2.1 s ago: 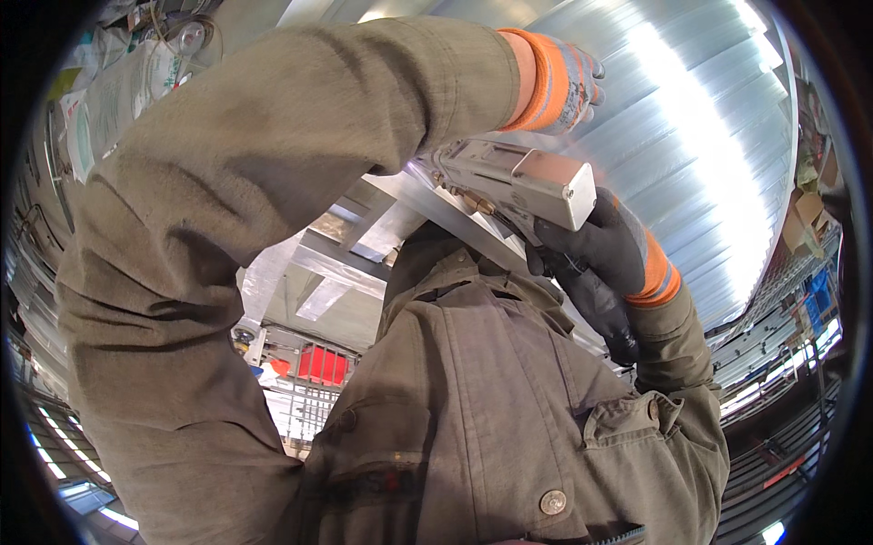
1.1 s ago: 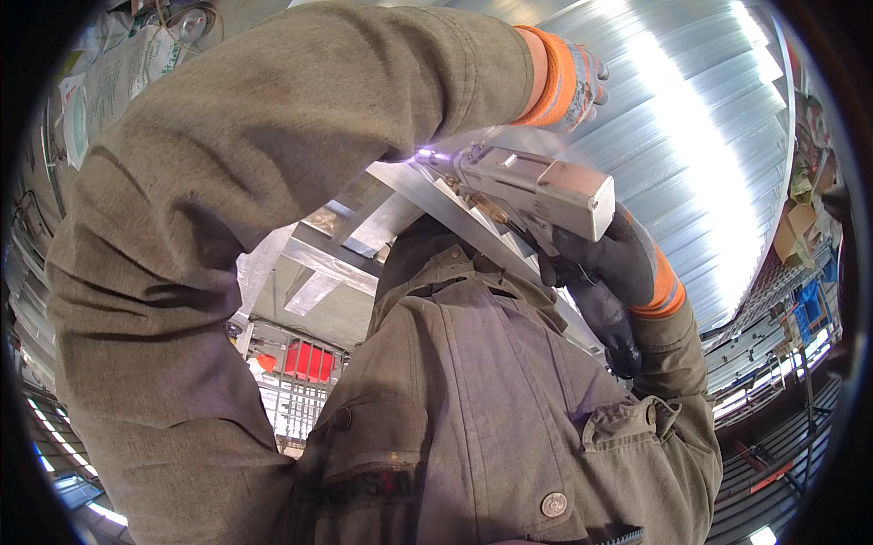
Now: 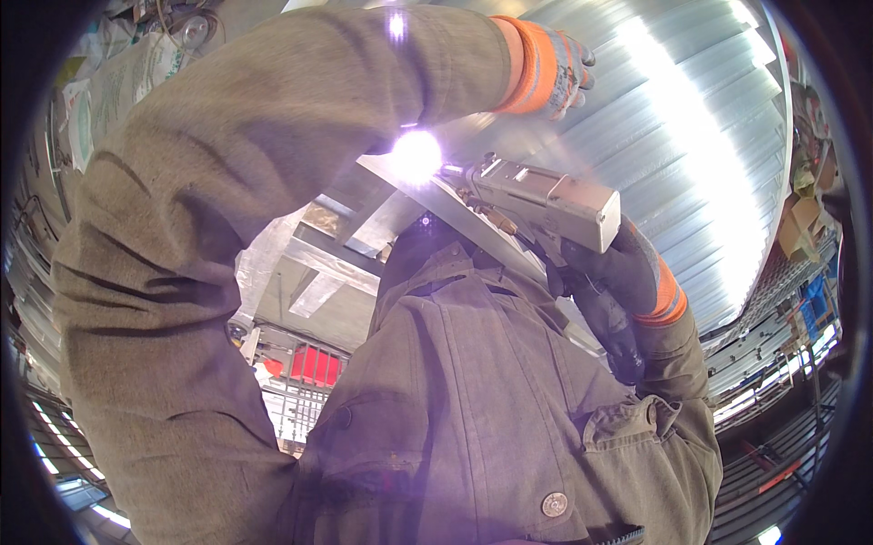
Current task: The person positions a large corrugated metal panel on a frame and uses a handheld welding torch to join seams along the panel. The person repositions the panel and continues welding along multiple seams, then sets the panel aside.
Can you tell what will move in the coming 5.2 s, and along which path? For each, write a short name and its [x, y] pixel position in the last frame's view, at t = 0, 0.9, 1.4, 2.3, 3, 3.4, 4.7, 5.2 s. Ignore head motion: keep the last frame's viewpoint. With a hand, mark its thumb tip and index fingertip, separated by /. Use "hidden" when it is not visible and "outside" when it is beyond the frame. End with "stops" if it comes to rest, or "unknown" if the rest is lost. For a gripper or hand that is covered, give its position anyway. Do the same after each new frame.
silver handheld laser welding torch: [554, 204] [622, 232] [622, 241] [725, 217] [714, 190] [710, 201] stops
left hand: [527, 98]/[561, 89] [550, 121]/[570, 127] [555, 120]/[553, 118] [440, 223]/[453, 182] [461, 203]/[446, 157] [416, 153]/[382, 139] [450, 180]/[435, 171] [448, 189]/[429, 183]
right hand: [564, 247]/[549, 236] [623, 275]/[613, 228] [619, 282]/[607, 240] [686, 198]/[691, 211] [679, 180]/[688, 170] [576, 181]/[589, 159] [485, 169]/[470, 158] [513, 187]/[510, 168]

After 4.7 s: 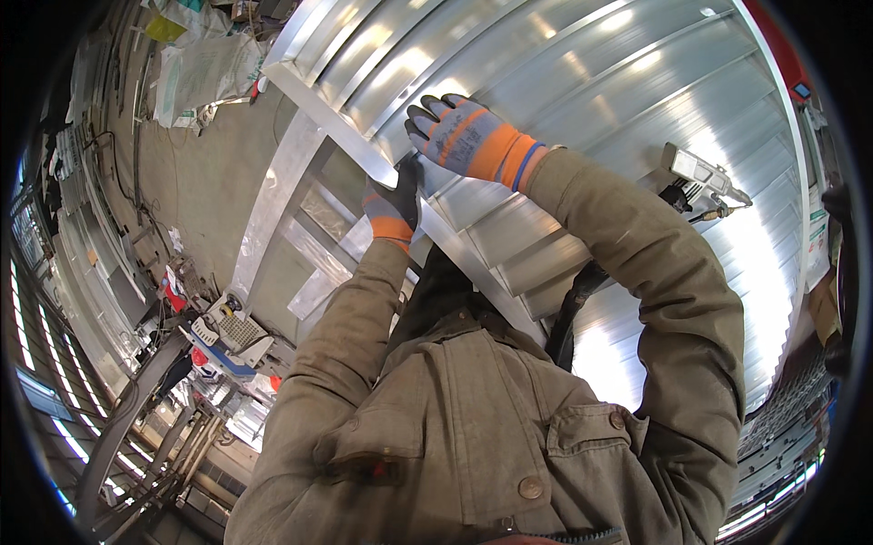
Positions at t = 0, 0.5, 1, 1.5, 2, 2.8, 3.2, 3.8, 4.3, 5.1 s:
silver handheld laser welding torch: [697, 174] [697, 174] [697, 174] [697, 174] [697, 174] [697, 174] [697, 174] [699, 179] [661, 253] [421, 120]
left hand: [410, 159]/[404, 156] [409, 169]/[401, 170] [410, 97]/[452, 100] [459, 110]/[472, 117] [472, 112]/[467, 117] [472, 112]/[475, 120] [478, 108]/[485, 119] [476, 104]/[487, 114] [485, 108]/[493, 117] [491, 119]/[507, 122]
right hand: [435, 143]/[422, 133] [439, 142]/[436, 123] [467, 240]/[476, 230] [392, 200]/[410, 182] [394, 197]/[409, 178] [421, 196]/[432, 176] [651, 237]/[696, 238] [658, 203]/[694, 207] [629, 327]/[643, 280] [430, 183]/[438, 172]

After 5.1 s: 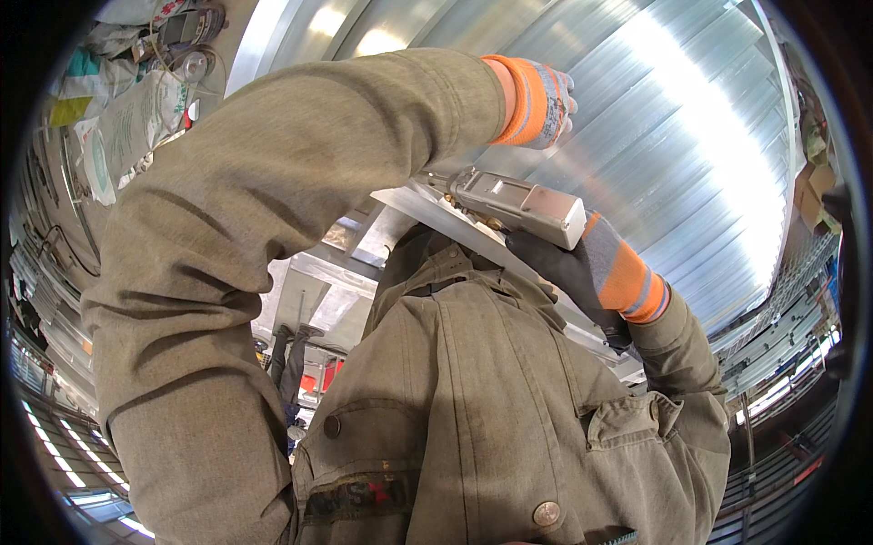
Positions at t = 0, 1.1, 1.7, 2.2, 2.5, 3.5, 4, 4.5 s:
right hand: [517, 246]/[508, 220] [505, 242]/[495, 219] [515, 245]/[504, 220] [527, 254]/[510, 217] [527, 257]/[513, 226] [531, 240]/[519, 215] [512, 226]/[501, 206] [510, 227]/[496, 209]

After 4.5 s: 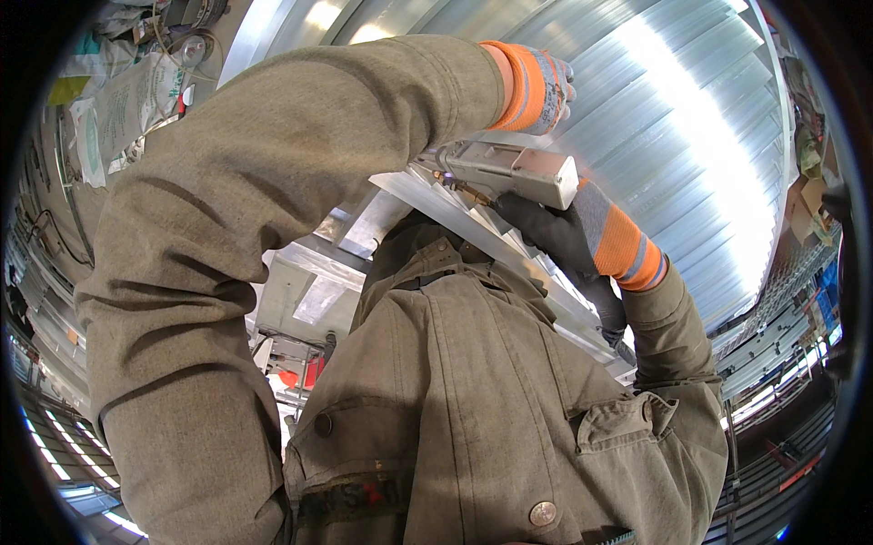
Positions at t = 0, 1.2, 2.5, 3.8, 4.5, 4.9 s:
silver handheld laser welding torch: [514, 173] [529, 183] [594, 224] [601, 232] [561, 211] [550, 208]
left hand: [512, 108]/[531, 104] [512, 106]/[533, 102] [543, 115]/[564, 121] [552, 137]/[553, 135] [540, 132]/[551, 139] [537, 133]/[551, 137]
right hand: [509, 209]/[494, 192] [522, 221]/[505, 203] [581, 259]/[568, 234] [592, 262]/[577, 239] [556, 242]/[538, 220] [545, 239]/[530, 220]

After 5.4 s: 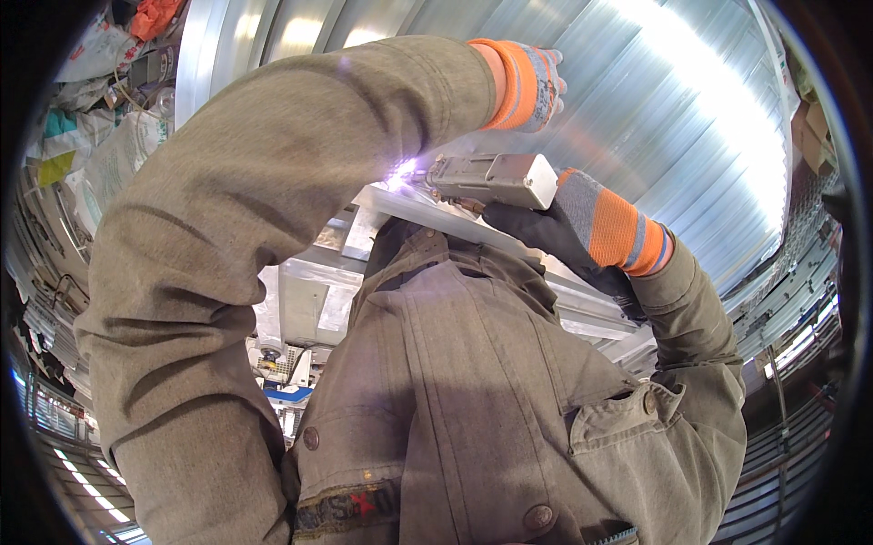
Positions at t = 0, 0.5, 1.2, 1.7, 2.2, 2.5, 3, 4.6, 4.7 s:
silver handheld laser welding torch: [498, 180] [502, 182] [516, 190] [524, 199] [532, 209] [539, 215] [593, 225] [565, 211] [562, 210]
left hand: [487, 105]/[513, 105] [488, 110]/[518, 108] [489, 106]/[517, 105] [493, 105]/[513, 104] [505, 102]/[514, 101] [503, 100]/[510, 99] [530, 125]/[543, 126] [539, 125]/[545, 132] [538, 126]/[544, 133]
right hand: [497, 222]/[479, 191] [502, 221]/[480, 194] [513, 232]/[496, 207] [523, 242]/[505, 219] [530, 251]/[510, 225] [538, 258]/[516, 233] [583, 259]/[569, 234] [565, 247]/[547, 225] [563, 246]/[545, 223]

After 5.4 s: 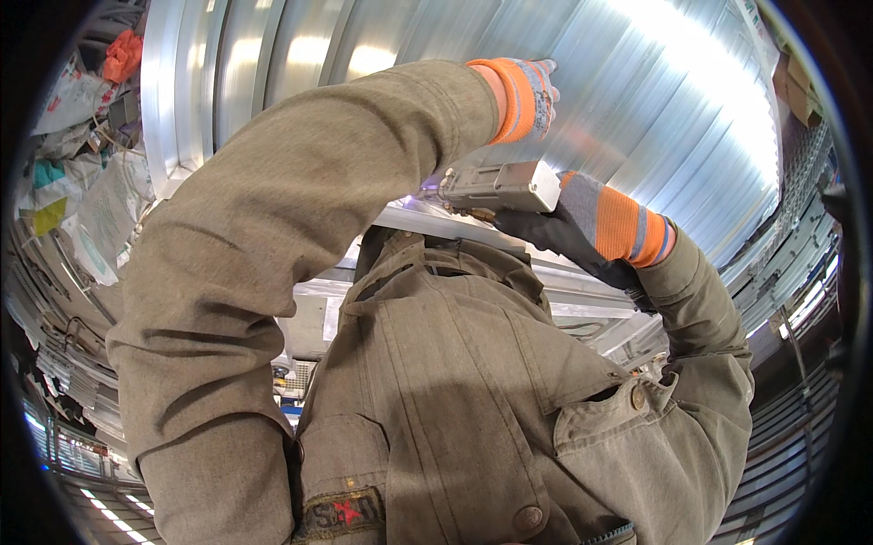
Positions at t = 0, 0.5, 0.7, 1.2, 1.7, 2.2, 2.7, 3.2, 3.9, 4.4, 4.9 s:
silver handheld laser welding torch: [503, 187] [500, 185] [503, 186] [514, 190] [526, 200] [536, 208] [532, 226] [483, 200] [604, 283] [620, 254] [610, 240]
left hand: [499, 121]/[506, 121] [489, 122]/[504, 121] [488, 122]/[504, 120] [496, 115]/[506, 114] [492, 92]/[508, 81] [178, 115]/[159, 103] [179, 141]/[161, 131] [158, 115]/[144, 117] [306, 60]/[288, 26] [507, 134]/[524, 133] [517, 135]/[529, 135]
right hand: [504, 224]/[491, 204] [500, 221]/[488, 207] [504, 226]/[491, 206] [516, 227]/[500, 208] [525, 234]/[507, 211] [530, 243]/[514, 220] [537, 262]/[508, 234] [480, 247]/[469, 218] [593, 316]/[588, 282] [615, 287]/[603, 257] [609, 273]/[594, 246]

